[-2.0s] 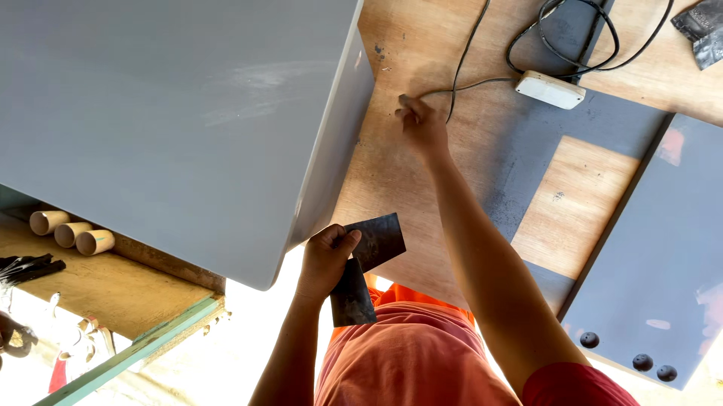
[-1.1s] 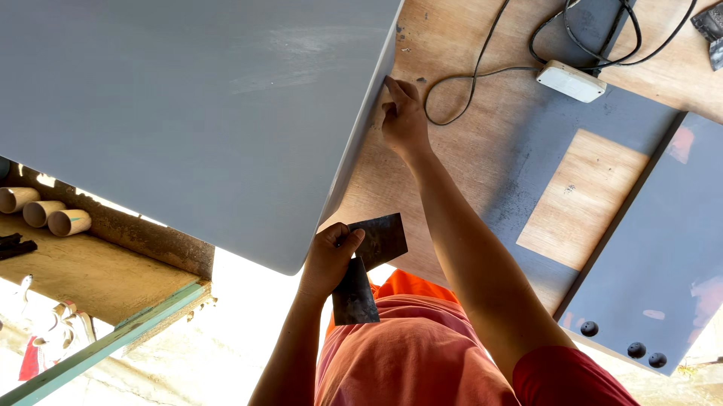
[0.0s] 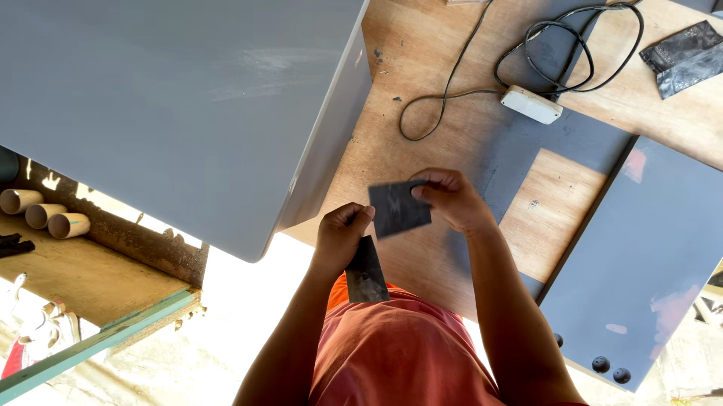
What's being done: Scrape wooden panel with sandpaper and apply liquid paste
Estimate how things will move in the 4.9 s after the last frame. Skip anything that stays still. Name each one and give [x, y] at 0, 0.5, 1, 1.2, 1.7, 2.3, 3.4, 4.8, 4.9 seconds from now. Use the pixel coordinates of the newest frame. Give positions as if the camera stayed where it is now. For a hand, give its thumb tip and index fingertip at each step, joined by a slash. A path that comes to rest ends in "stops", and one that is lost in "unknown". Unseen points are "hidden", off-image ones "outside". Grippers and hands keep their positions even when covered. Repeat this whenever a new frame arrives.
dark square scraper plate: [400, 208] [327, 295] [135, 283] [56, 276] outside outside outside outside outside
dark square scraper plate: [365, 273] [283, 316] [111, 348] [82, 326] outside outside outside outside outside
left hand: [369, 209]/[372, 223] [275, 252]/[291, 275] [90, 312]/[110, 320] [52, 313]/[69, 320] outside outside outside outside outside
right hand: [411, 191]/[405, 186] [344, 283]/[337, 272] [145, 279]/[138, 263] [53, 274]/[50, 250] outside outside outside outside outside

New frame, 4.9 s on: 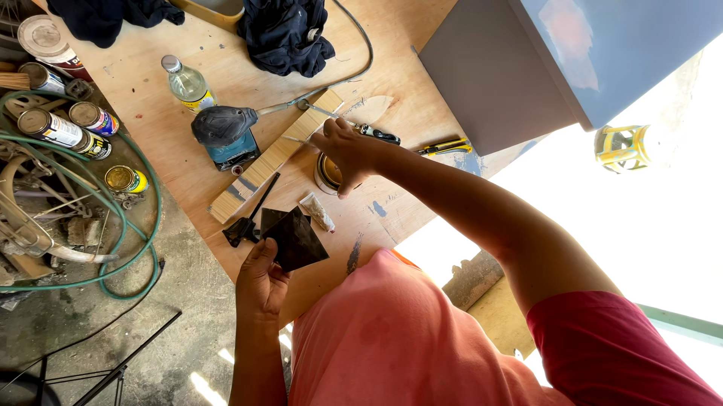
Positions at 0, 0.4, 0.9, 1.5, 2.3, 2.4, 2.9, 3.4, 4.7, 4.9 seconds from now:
dark square scraper plate: [298, 240] [306, 232] [307, 227] [314, 222] [314, 224] [316, 230] [304, 226] [303, 203] [347, 191] [365, 160]
dark square scraper plate: [272, 219] [281, 210] [284, 205] [290, 200] [290, 203] [292, 205] [284, 202] [282, 178] [320, 162] [335, 134]
yellow and black utility knife: [445, 147] [445, 147] [445, 147] [445, 147] [445, 147] [445, 147] [445, 147] [444, 147] [398, 165] [403, 169]
left hand: [269, 239]/[274, 238] [279, 229]/[283, 227] [280, 226]/[286, 224] [286, 225]/[289, 223] [287, 226]/[290, 223] [291, 228]/[292, 228] [282, 220]/[284, 222] [279, 193]/[281, 196] [333, 185]/[330, 184] [357, 158]/[349, 154]
right hand: [341, 203]/[314, 151] [343, 199]/[326, 148] [361, 196]/[322, 154] [357, 197]/[308, 153] [344, 149]/[326, 109] [365, 113]/[360, 102] [394, 166]/[388, 163] [421, 159]/[420, 156] [407, 158]/[400, 155] [375, 176]/[377, 173]

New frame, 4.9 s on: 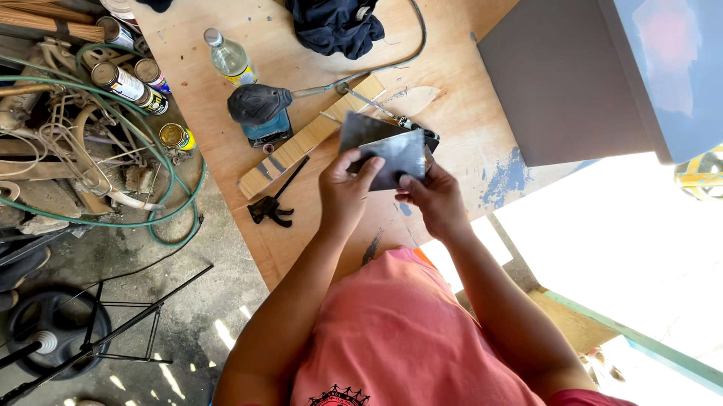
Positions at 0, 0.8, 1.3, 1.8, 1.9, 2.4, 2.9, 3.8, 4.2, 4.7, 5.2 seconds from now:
dark square scraper plate: [393, 160] [431, 140] [427, 138] [428, 135] [422, 123] [413, 127] [440, 137] [425, 179] [418, 212] stops
dark square scraper plate: [364, 131] [383, 104] [383, 121] [376, 121] [375, 120] [382, 114] [381, 115] [248, 181] [260, 209] [304, 211] [319, 206]
round gold can lid: [376, 159] [376, 159] [389, 155] [389, 155] [386, 153] [385, 156] [388, 157] [303, 196] [303, 196] hidden hidden
yellow and black utility knife: [434, 173] [447, 189] [454, 197] [454, 197] [454, 197] [454, 197] [454, 197] [454, 197] [454, 197] [442, 177] [444, 182]
left hand: [384, 159]/[376, 153] [405, 172]/[385, 103] [398, 178]/[384, 120] [404, 177]/[382, 121] [397, 172]/[379, 120] [395, 156]/[379, 129] [396, 181]/[379, 134] [261, 198]/[254, 184] [260, 217]/[254, 208] [294, 214]/[289, 197] [310, 211]/[308, 196]
right hand: [402, 178]/[405, 175] [439, 147]/[439, 145] [409, 150]/[409, 155] [411, 149]/[409, 156] [409, 143]/[410, 149] [403, 143]/[402, 143] [429, 143]/[428, 151] [418, 184]/[420, 191] [414, 224]/[415, 221] [439, 190]/[439, 185] [400, 149]/[404, 152]

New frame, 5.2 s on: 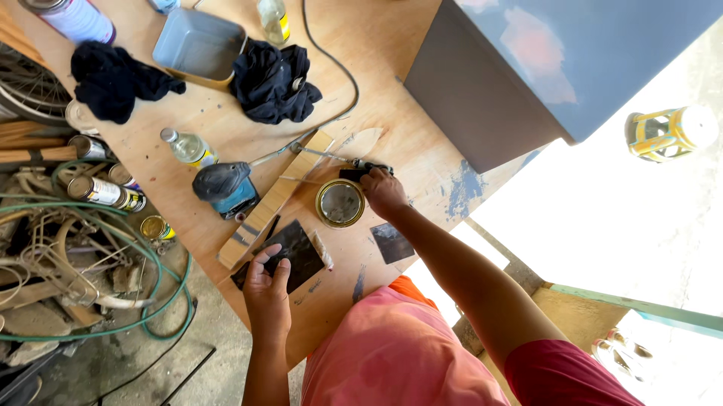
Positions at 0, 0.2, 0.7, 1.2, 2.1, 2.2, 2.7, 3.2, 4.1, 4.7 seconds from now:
dark square scraper plate: [291, 255] [297, 247] [308, 247] [302, 248] [284, 231] [282, 231] [267, 252] [268, 253] [287, 251] [283, 260]
thin wooden stick: [303, 180] [303, 180] [303, 180] [326, 154] [384, 194] [383, 192] [358, 201] [358, 208] [352, 218] [344, 213]
left hand: [284, 261]/[280, 247] [290, 251]/[287, 237] [300, 250]/[299, 237] [295, 250]/[292, 236] [281, 233]/[261, 216] [279, 232]/[268, 221] [263, 252]/[258, 245] [264, 253]/[257, 247] [286, 253]/[280, 236] [284, 262]/[276, 244]
right hand: [361, 186]/[366, 187] [365, 181]/[366, 182] [355, 189]/[351, 183] [361, 187]/[359, 188] [412, 218]/[401, 199] [411, 215]/[405, 199] [366, 200]/[361, 201] [358, 203]/[350, 209] [362, 218]/[354, 221] [367, 216]/[354, 220]

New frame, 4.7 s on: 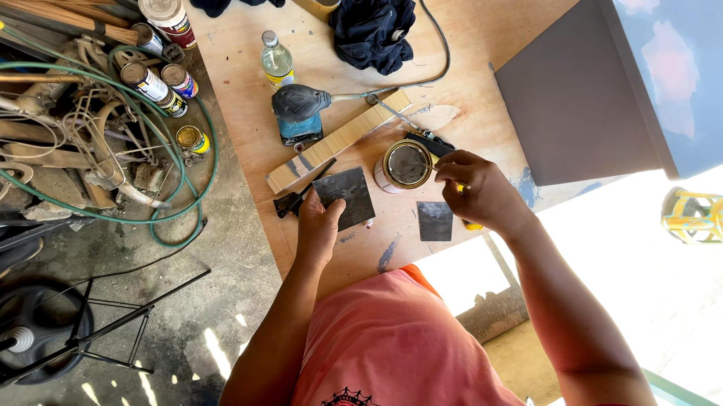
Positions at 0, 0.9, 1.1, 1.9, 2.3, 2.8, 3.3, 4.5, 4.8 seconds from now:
dark square scraper plate: [345, 198] [379, 189] [381, 192] [395, 212] [383, 206] [384, 203] [380, 202] [300, 224] [288, 216]
thin wooden stick: [435, 169] [479, 191] [472, 187] [470, 195] [469, 201] [477, 211] [484, 219] [351, 141] [352, 147]
left hand: [346, 201]/[343, 181] [380, 191]/[377, 171] [382, 194]/[382, 176] [394, 222]/[389, 199] [387, 208]/[385, 194] [386, 205]/[385, 190] [374, 199]/[373, 191] [293, 227]/[291, 222] [284, 216]/[283, 210]
right hand: [448, 181]/[435, 181] [511, 196]/[508, 195] [499, 194]/[501, 193] [496, 193]/[496, 193] [492, 202]/[494, 202] [494, 222]/[503, 219] [499, 236]/[509, 248] [361, 207]/[343, 172] [347, 226]/[347, 223]

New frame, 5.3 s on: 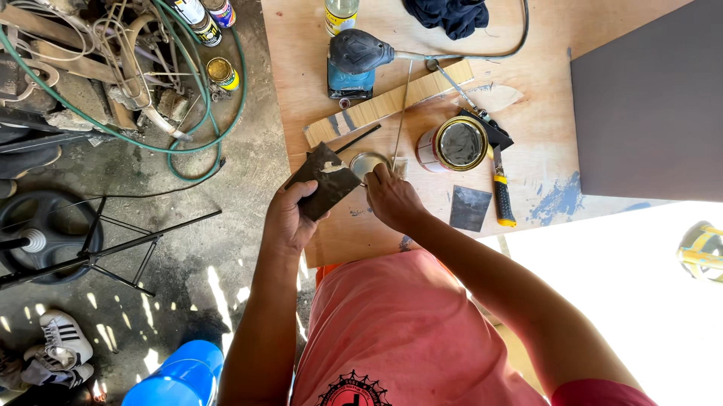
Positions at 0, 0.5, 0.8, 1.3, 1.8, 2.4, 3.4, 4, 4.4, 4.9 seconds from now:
dark square scraper plate: [322, 182] [329, 161] [356, 166] [349, 168] [373, 169] [358, 174] [402, 186] [427, 184] [430, 182] [434, 179]
round gold can lid: [367, 169] [455, 143] [459, 141] [469, 136] [459, 142] [470, 141] stops
small white squeeze tube: [400, 168] [400, 168] [400, 168] [400, 168] [400, 168] [400, 168] [516, 193] [550, 184] [546, 188] [531, 188]
left hand: [318, 184]/[317, 175] [324, 161]/[322, 154] [351, 167]/[351, 159] [344, 168]/[344, 158] [368, 168]/[368, 160] [354, 175]/[353, 169] [395, 193]/[394, 184] [419, 189]/[421, 176] [425, 188]/[426, 174] [432, 187]/[436, 172]
right hand: [368, 189]/[374, 186] [488, 134]/[486, 138] [491, 128]/[489, 132] [476, 147]/[510, 90] [424, 167]/[443, 128] [433, 201]/[429, 192] [525, 181]/[499, 166] [547, 176]/[533, 163] [535, 176]/[521, 164] [510, 177]/[507, 168]

